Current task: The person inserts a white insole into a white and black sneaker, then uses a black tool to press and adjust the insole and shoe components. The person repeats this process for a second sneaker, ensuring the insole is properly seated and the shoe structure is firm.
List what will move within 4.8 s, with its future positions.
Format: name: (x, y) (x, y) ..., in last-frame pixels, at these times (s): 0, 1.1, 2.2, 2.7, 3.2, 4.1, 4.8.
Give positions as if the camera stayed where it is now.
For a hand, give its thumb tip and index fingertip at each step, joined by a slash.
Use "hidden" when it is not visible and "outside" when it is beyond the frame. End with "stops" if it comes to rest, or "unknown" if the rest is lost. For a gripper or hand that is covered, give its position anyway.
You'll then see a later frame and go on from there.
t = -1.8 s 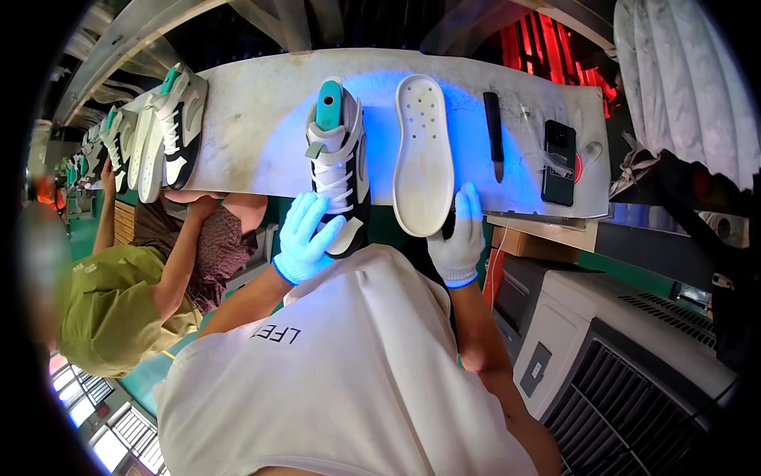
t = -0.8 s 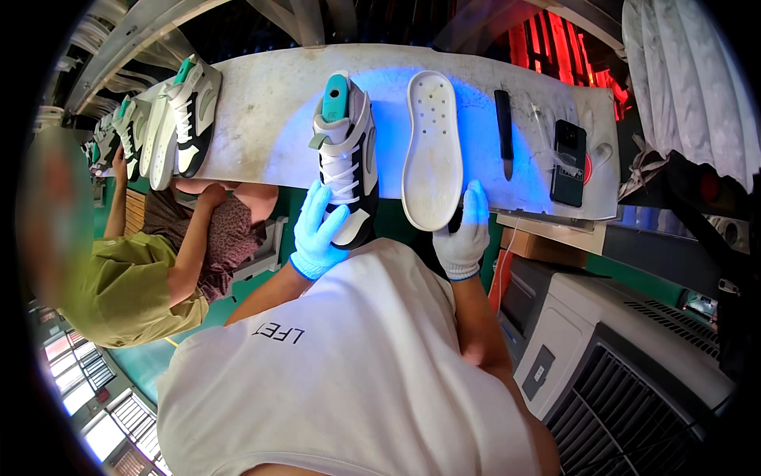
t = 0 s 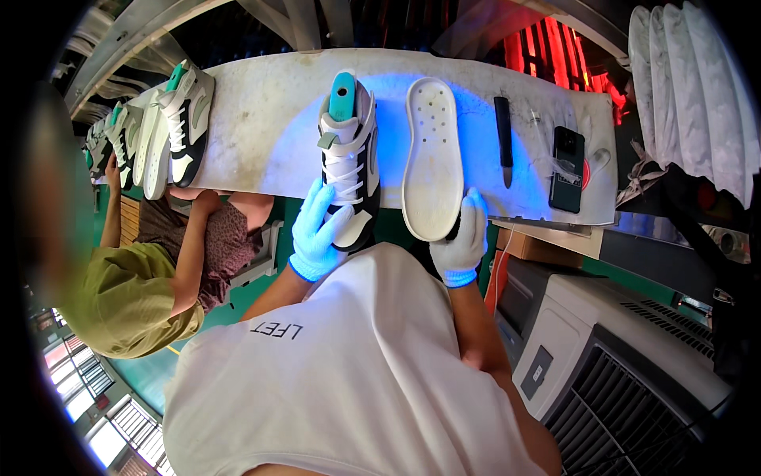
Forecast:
white and black sneaker: (348, 163) (365, 139) (408, 196) (389, 229) (390, 229) (386, 232) (380, 229)
white shoe sole: (432, 159) (435, 156) (423, 296) (385, 319) (389, 318) (377, 326) (360, 307)
left hand: (352, 223)/(348, 206) (358, 204)/(366, 186) (391, 273)/(393, 254) (386, 337)/(357, 286) (385, 338)/(357, 293) (370, 346)/(364, 275) (314, 352)/(348, 242)
right hand: (432, 214)/(468, 197) (453, 209)/(461, 195) (461, 316)/(474, 248) (384, 334)/(427, 298) (397, 336)/(439, 287) (374, 334)/(419, 313) (340, 312)/(401, 258)

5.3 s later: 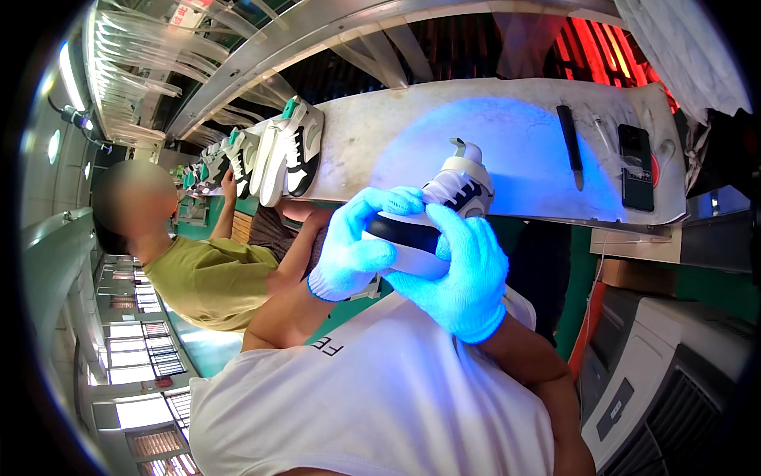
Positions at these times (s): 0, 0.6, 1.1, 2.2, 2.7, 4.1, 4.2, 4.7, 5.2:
white and black sneaker: (449, 196) (440, 185) (448, 192) (437, 186) (444, 191) (437, 184) (438, 184) (431, 177) (460, 198)
white shoe sole: (410, 258) (394, 240) (418, 240) (409, 233) (419, 238) (409, 229) (409, 229) (383, 224) (462, 241)
left hand: (390, 252)/(405, 206) (401, 257)/(398, 198) (418, 248)/(405, 187) (407, 249)/(392, 186) (415, 250)/(404, 192) (398, 254)/(398, 186) (397, 252)/(397, 186) (416, 215)/(390, 187) (463, 280)/(455, 189)
right hand: (391, 268)/(428, 205) (377, 248)/(411, 195) (412, 259)/(460, 230) (404, 249)/(440, 193) (412, 260)/(450, 237) (419, 246)/(451, 220) (419, 245)/(451, 217) (395, 234)/(422, 182) (464, 288)/(506, 228)

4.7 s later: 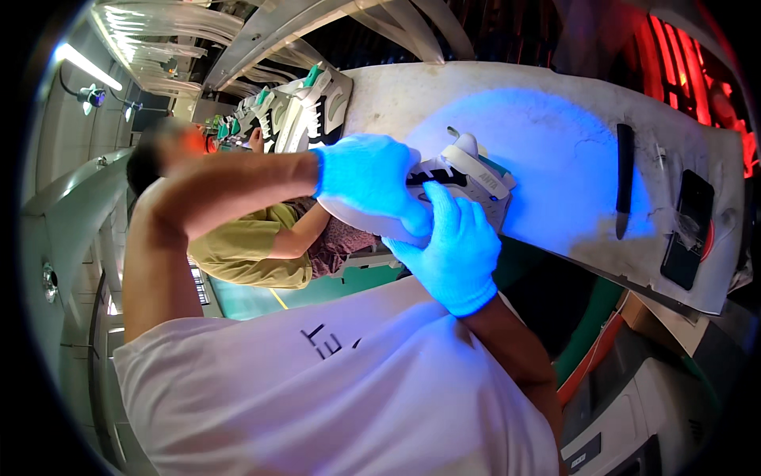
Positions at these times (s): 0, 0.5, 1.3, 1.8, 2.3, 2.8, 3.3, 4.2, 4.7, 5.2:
white and black sneaker: (446, 178) (457, 228) (422, 254) (431, 233) (469, 192) (467, 189) (469, 188) (467, 186) (463, 188) (479, 199)
white shoe sole: (380, 224) (445, 279) (395, 312) (407, 307) (483, 254) (490, 250) (492, 255) (487, 247) (412, 217) (471, 236)
black-handled knife: (624, 178) (624, 178) (624, 178) (624, 178) (624, 178) (609, 160) (587, 190) (595, 171) (577, 169) (577, 169)
left hand: (417, 221)/(400, 180) (430, 326)/(445, 222) (418, 323)/(409, 281) (412, 312)/(402, 280) (487, 267)/(488, 235) (494, 259)/(511, 210) (494, 269)/(512, 213) (490, 245)/(509, 205) (497, 265)/(513, 214) (419, 175)/(420, 140)
right hand: (394, 235)/(431, 185) (442, 324)/(502, 279) (356, 335)/(407, 283) (402, 312)/(452, 286) (515, 277)/(558, 223) (600, 152)/(608, 151) (587, 132)/(586, 149) (580, 198)/(608, 155) (501, 250)/(518, 201) (550, 221)/(565, 203)

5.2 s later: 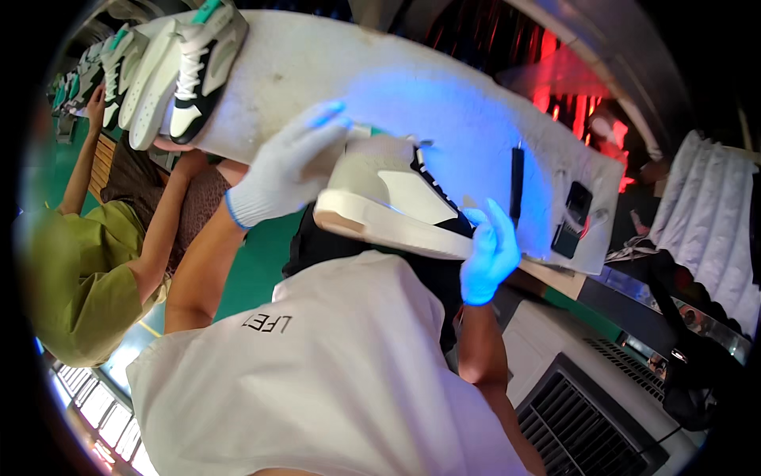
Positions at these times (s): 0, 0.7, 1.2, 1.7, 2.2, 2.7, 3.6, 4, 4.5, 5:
white and black sneaker: (398, 190) (504, 159) (519, 159) (524, 134) (531, 148) (560, 176) (537, 230) (496, 195) (443, 169) (471, 149)
white shoe sole: (392, 228) (537, 181) (557, 179) (557, 152) (569, 157) (598, 162) (572, 240) (488, 266) (430, 225) (437, 218)
black-handled knife: (516, 187) (516, 187) (516, 187) (516, 187) (516, 187) (516, 187) (516, 187) (516, 187) (504, 165) (522, 177)
left hand: (334, 163)/(349, 124) (484, 194)/(503, 111) (504, 245)/(544, 144) (547, 173)/(535, 115) (559, 167)/(537, 122) (561, 194)/(561, 134) (524, 304)/(557, 258) (457, 283)/(503, 136) (388, 254)/(415, 88) (411, 256)/(467, 86)
right hand: (484, 218)/(485, 198) (578, 202)/(557, 118) (587, 193)/(557, 106) (590, 163)/(555, 93) (603, 155)/(567, 89) (612, 174)/(601, 122) (595, 246)/(577, 208) (501, 293)/(555, 233) (496, 171)/(515, 158) (593, 140)/(572, 152)

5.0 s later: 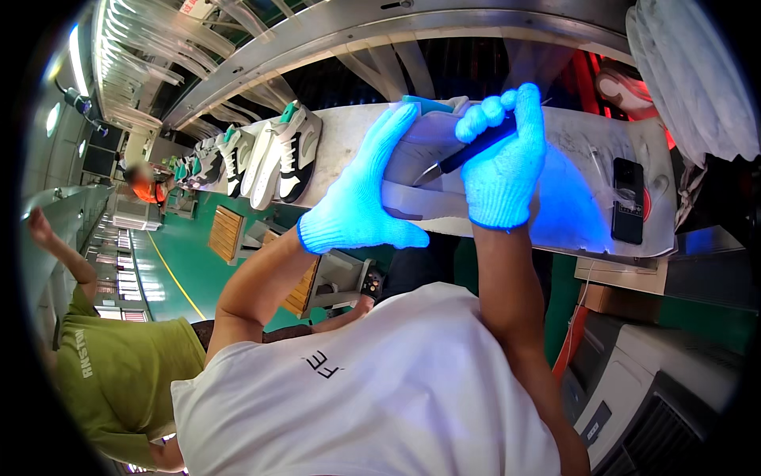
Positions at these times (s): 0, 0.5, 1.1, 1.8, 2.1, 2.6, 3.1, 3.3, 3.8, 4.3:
white and black sneaker: (434, 149) (431, 152) (437, 154) (408, 164) (416, 180) (410, 194) (420, 172) (428, 165) (430, 175) (428, 164)
white shoe sole: (428, 205) (430, 204) (443, 203) (426, 211) (428, 219) (413, 226) (426, 210) (423, 205) (436, 203) (437, 192)
black-handled knife: (470, 150) (475, 170) (480, 173) (457, 169) (565, 157) (546, 178) stops
left hand: (423, 243)/(409, 111) (422, 244)/(386, 100) (431, 195)/(399, 111) (415, 207)/(373, 134) (396, 214)/(370, 154) (392, 221)/(374, 167) (417, 201)/(393, 136) (424, 194)/(422, 131) (412, 187)/(414, 137) (419, 189)/(416, 127)
right hand: (530, 93)/(507, 112) (541, 114)/(517, 138) (542, 120)/(522, 139) (500, 117)/(483, 147) (545, 153)/(560, 149) (438, 236)/(456, 174) (432, 206)/(464, 170) (427, 193)/(455, 168) (477, 144)/(470, 161) (473, 133)/(472, 134)

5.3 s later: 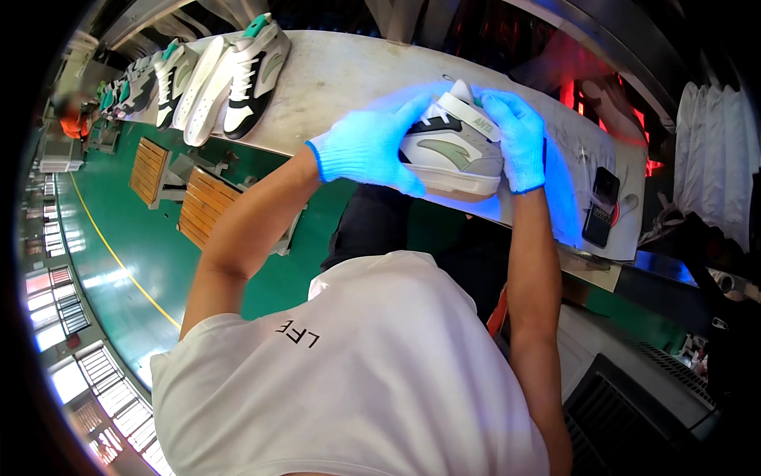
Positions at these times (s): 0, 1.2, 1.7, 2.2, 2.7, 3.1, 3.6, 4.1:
white and black sneaker: (449, 140) (448, 136) (439, 133) (451, 146) (439, 155) (441, 158) (431, 167) (441, 174)
white shoe sole: (446, 183) (443, 174) (433, 171) (458, 180) (447, 201) (437, 198) (429, 208) (430, 214)
black-handled knife: hidden (502, 131) (474, 137) (559, 160) stops
left hand: (418, 187)/(438, 89) (414, 174)/(457, 101) (426, 177)/(466, 98) (442, 181)/(457, 104) (436, 191)/(441, 128) (427, 198)/(441, 129) (408, 198)/(412, 128) (431, 201)/(436, 134)
right hand: (486, 98)/(482, 94) (580, 95)/(533, 93) (564, 105)/(510, 104) (557, 122)/(561, 129) (479, 210)/(472, 160) (449, 195)/(483, 152) (446, 208)/(484, 162) (440, 220)/(464, 174)

